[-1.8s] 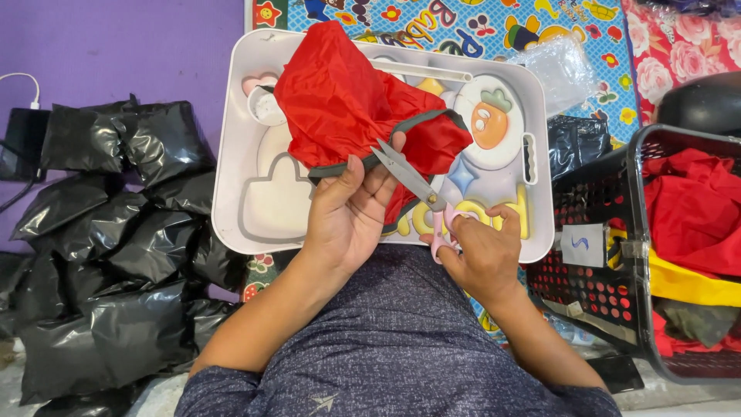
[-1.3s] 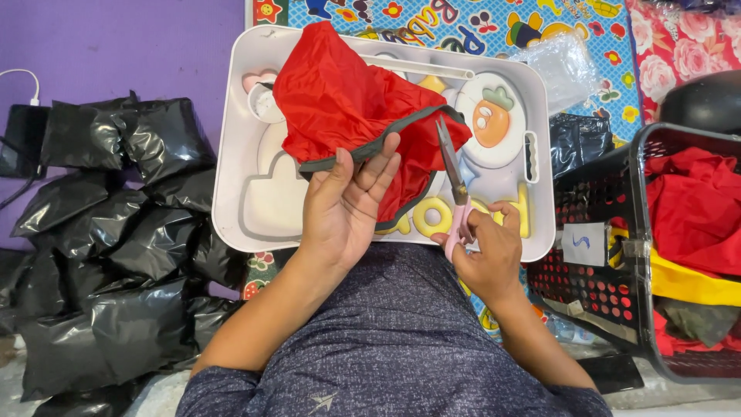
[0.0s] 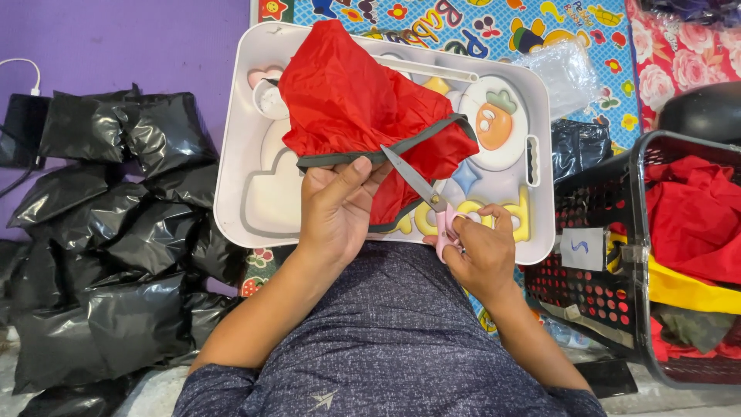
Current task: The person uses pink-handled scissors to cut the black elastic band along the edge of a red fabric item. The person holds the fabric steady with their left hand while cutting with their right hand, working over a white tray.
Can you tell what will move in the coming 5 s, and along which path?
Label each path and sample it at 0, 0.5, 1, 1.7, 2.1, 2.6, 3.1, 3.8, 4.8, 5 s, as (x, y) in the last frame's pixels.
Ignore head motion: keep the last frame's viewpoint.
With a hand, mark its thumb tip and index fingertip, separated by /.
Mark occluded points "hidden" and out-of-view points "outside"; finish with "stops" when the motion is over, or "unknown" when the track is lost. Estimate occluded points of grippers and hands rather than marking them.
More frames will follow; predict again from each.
red fabric cover with dark elastic edge: (362, 108) (355, 110) (351, 110) (348, 110) (345, 111) (343, 111) (344, 112) (343, 111) (337, 112) (336, 112)
left hand: (368, 160)/(357, 135) (367, 160)/(350, 131) (373, 167)/(350, 137) (360, 162)/(349, 139) (359, 162)/(353, 141) (348, 159)/(348, 136) (349, 158)/(348, 136) (344, 162)/(352, 146) (342, 157)/(358, 147) (343, 159)/(360, 152)

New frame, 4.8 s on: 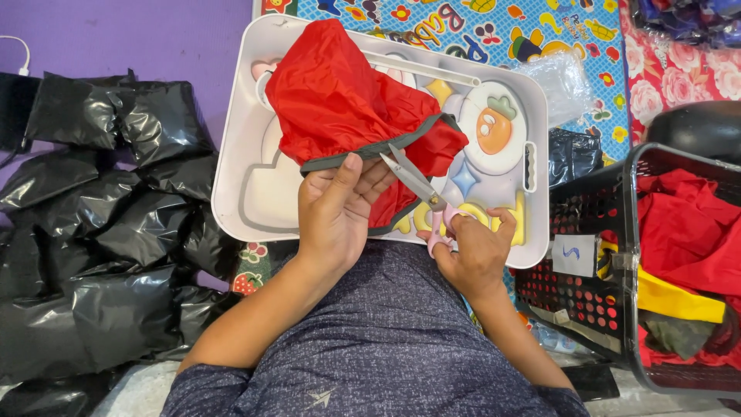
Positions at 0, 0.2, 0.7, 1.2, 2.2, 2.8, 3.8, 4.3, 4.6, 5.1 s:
red fabric cover with dark elastic edge: (351, 109) (350, 108) (348, 109) (349, 109) (348, 111) (418, 47) (379, 57) (386, 60) (395, 56) (391, 49)
pink-handled scissors: (434, 200) (434, 200) (433, 200) (434, 203) hidden (560, 200) (541, 143) (557, 149) (549, 146) (502, 189)
left hand: (354, 154)/(369, 145) (354, 156)/(370, 150) (355, 156)/(377, 148) (357, 158)/(376, 152) (368, 168)/(365, 149) (455, 144)/(458, 122) (440, 178)/(431, 155) (435, 184)/(421, 155) (449, 170)/(436, 142) (436, 153)/(418, 120)
right hand: (426, 224)/(446, 224) (426, 223)/(447, 224) (424, 222)/(445, 232) (431, 223)/(444, 227) (430, 224)/(453, 232) (497, 222)/(515, 216) (473, 168)/(484, 170) (488, 173)/(504, 174) (478, 173)/(493, 174) (461, 217)/(482, 209)

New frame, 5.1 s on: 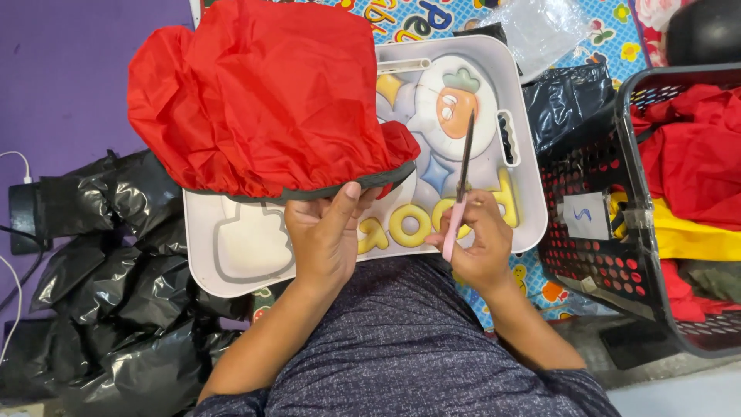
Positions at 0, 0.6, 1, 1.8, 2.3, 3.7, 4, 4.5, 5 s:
red fabric cover with dark elastic edge: (272, 102) (268, 103) (269, 105) (268, 108) (267, 110) (267, 113) (267, 114) (264, 116) (276, 116)
pink-handled scissors: (461, 191) (439, 211) (441, 210) (452, 206) (442, 207) (434, 212) (436, 210) (464, 176) (412, 155)
left hand: (357, 187)/(333, 156) (352, 188)/(325, 158) (348, 187)/(323, 161) (348, 188)/(325, 164) (346, 187)/(324, 162) (333, 185)/(324, 178) (331, 186)/(322, 178) (351, 189)/(334, 169) (353, 197)/(361, 202)
right hand: (421, 233)/(446, 216) (447, 235)/(460, 235) (448, 233)/(463, 233) (450, 225)/(468, 229) (442, 229)/(462, 230) (434, 233)/(453, 233) (441, 226)/(453, 228) (413, 221)/(439, 205) (402, 196)/(411, 195)

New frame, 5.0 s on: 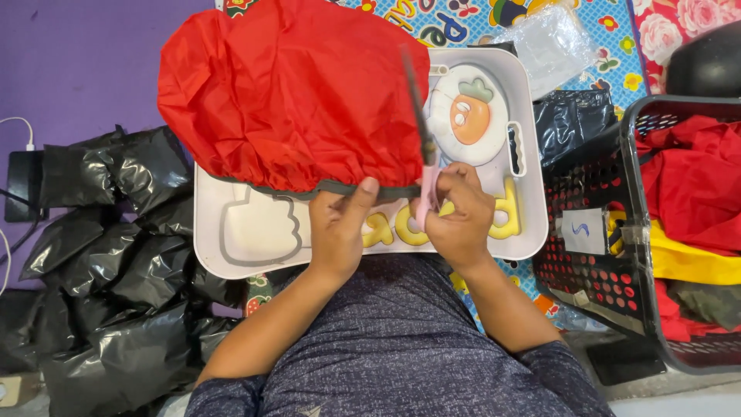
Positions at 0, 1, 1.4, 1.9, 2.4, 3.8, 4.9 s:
red fabric cover with dark elastic edge: (299, 98) (342, 99) (339, 99) (335, 96) (321, 101) (310, 106) (308, 106)
pink-handled scissors: (427, 151) (553, 129) (531, 131) (495, 140) (455, 201) (456, 193) (459, 186)
left hand: (368, 185)/(374, 192) (236, 158)/(247, 140) (247, 160)/(271, 141) (294, 163)/(291, 138) (312, 173)/(287, 132) (315, 184)/(298, 148) (317, 186)/(301, 165)
right hand: (412, 191)/(423, 190) (491, 178)/(503, 171) (474, 183)/(487, 177) (453, 201)/(473, 180) (465, 222)/(487, 223) (481, 216)/(492, 208) (486, 204)/(503, 195)

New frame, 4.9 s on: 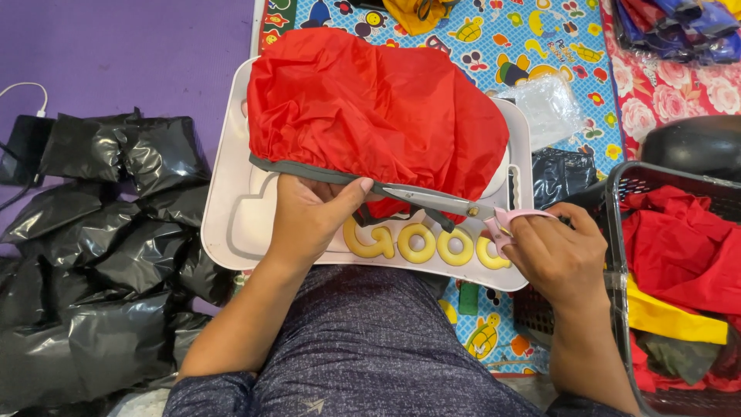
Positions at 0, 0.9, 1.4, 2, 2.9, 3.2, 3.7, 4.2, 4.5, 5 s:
red fabric cover with dark elastic edge: (375, 118) (376, 120) (409, 122) (401, 138) (411, 137) (415, 134) (418, 147) (404, 155) (408, 151) (420, 140)
pink-handled scissors: (474, 211) (517, 186) (513, 190) (590, 176) (545, 170) (544, 167) (519, 167) (501, 158) (519, 148) (576, 168)
left hand: (366, 186)/(357, 166) (382, 190)/(376, 152) (388, 189)/(392, 164) (292, 173)/(305, 139) (384, 169)/(389, 172) (430, 207)/(413, 174) (368, 181)/(374, 178) (337, 168)/(335, 182) (349, 181)/(355, 174) (311, 159)/(316, 179)
right hand: (496, 230)/(512, 222) (448, 223)/(478, 212) (466, 199)/(474, 200) (522, 192)/(521, 197) (489, 202)/(499, 202) (492, 202)/(500, 201) (498, 225)/(500, 217) (485, 216)/(488, 210) (489, 195)/(496, 191) (523, 178)/(528, 182)

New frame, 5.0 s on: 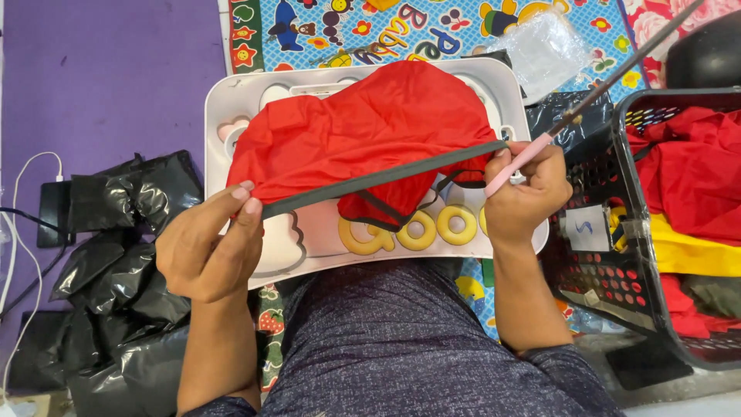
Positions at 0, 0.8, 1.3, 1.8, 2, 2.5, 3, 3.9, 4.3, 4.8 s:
red fabric cover with dark elastic edge: (368, 139) (362, 141) (380, 142) (377, 140) (376, 140) (375, 145) (386, 171) (387, 175) (388, 170) (384, 162)
pink-handled scissors: (562, 124) (493, 148) (474, 142) (552, 143) (566, 141) (566, 128) (516, 116) (544, 107) (573, 109) (632, 110)
left hand: (248, 191)/(260, 208) (310, 158)/(318, 175) (344, 178)/(349, 193) (293, 187)/(303, 211) (285, 191)/(300, 216) (278, 176)/(288, 197) (254, 175)/(268, 187) (275, 175)/(282, 184) (304, 190)/(306, 215) (293, 207)/(293, 233)
right hand: (504, 148)/(510, 151) (430, 201)/(458, 188) (429, 190)/(435, 182) (470, 177)/(484, 181) (479, 175)/(493, 179) (488, 169)/(500, 176) (490, 173)/(499, 178) (505, 168)/(512, 162) (500, 163)/(516, 160) (539, 156)/(558, 155)

